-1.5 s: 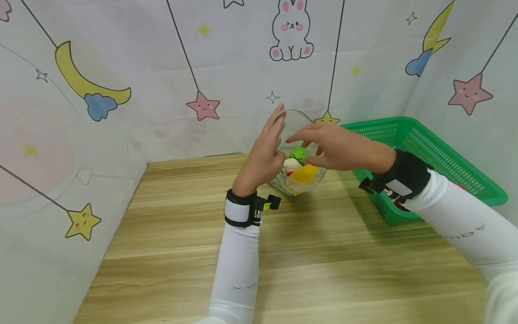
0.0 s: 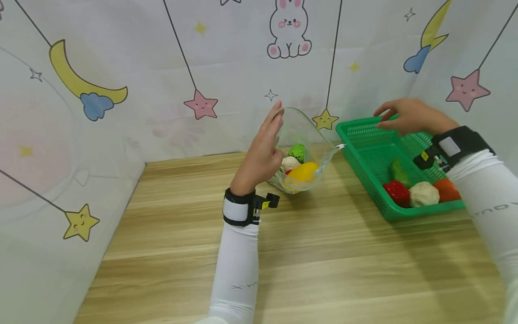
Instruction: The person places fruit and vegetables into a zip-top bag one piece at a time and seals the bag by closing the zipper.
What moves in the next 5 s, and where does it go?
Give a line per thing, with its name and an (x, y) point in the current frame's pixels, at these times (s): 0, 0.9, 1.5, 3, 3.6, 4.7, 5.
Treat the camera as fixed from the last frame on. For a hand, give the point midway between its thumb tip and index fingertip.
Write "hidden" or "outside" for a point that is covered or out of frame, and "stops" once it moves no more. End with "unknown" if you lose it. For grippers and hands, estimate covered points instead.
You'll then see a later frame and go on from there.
long light green chili pepper: (399, 172) (399, 172) (398, 175) (378, 95) (357, 92) (291, 164) (285, 166)
right hand: (369, 122) (384, 156) (379, 163) (374, 93) (354, 97) (297, 168) (301, 163)

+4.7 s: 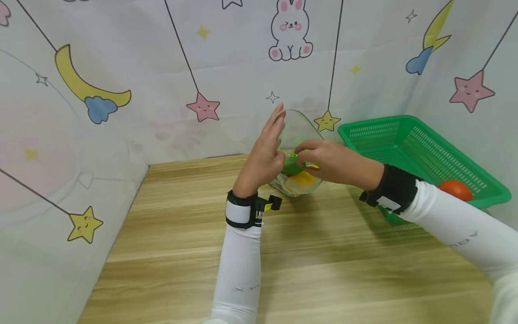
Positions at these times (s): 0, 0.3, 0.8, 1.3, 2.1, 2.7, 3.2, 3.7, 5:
red bell pepper: (400, 195) (400, 195) (400, 195) (400, 195) (400, 195) (405, 196) (406, 195) hidden (399, 96)
right hand: (299, 170) (302, 165) (340, 125) (366, 126) (369, 176) (378, 187) (379, 188) unknown

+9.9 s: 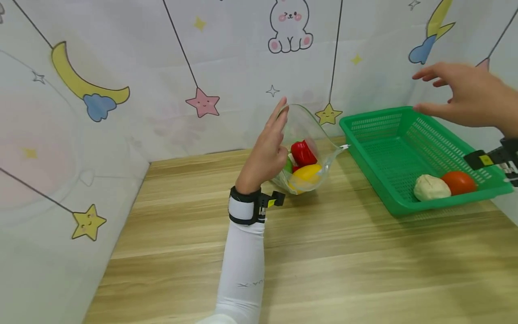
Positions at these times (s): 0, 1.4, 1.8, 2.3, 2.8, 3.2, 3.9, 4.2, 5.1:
cream-white garlic bulb: (431, 188) (431, 188) (426, 190) (425, 191) (427, 186) (412, 167) (413, 119) (404, 101) (319, 131)
right hand: (408, 97) (403, 177) (405, 188) (407, 194) (408, 188) (400, 176) (393, 126) (382, 108) (301, 135)

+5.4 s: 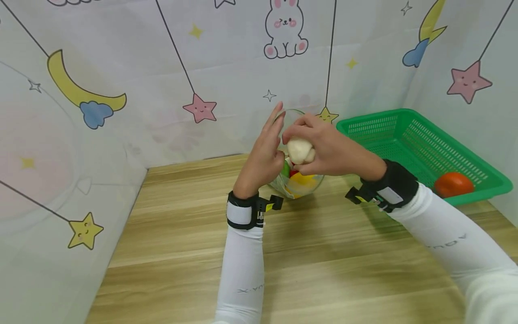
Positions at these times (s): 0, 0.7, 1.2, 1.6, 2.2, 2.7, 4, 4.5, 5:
clear zip-top bag: (299, 166) (299, 152) stops
cream-white garlic bulb: (300, 150) (294, 165) (293, 159) stops
orange-red tomato: (454, 185) (454, 185) (454, 185) (454, 185) (454, 185) (454, 185) (454, 185) (439, 185) (435, 181)
right hand: (286, 155) (284, 166) (283, 162) (296, 153) (340, 115) (384, 111) (427, 178) (426, 189) (418, 184)

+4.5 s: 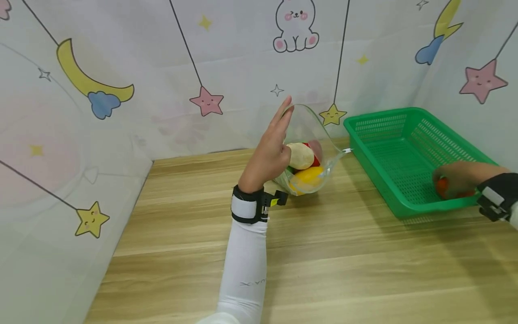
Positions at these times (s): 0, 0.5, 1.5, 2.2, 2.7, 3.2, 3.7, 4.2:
clear zip-top bag: (308, 150) (308, 151) (310, 151) (310, 151) (309, 151) (305, 160) stops
orange-red tomato: (452, 186) (448, 183) (438, 110) (392, 98) (342, 117) (306, 135) (295, 143) (291, 149)
right hand: (433, 190) (426, 185) (414, 118) (364, 101) (317, 119) (289, 135) (282, 142) (280, 144)

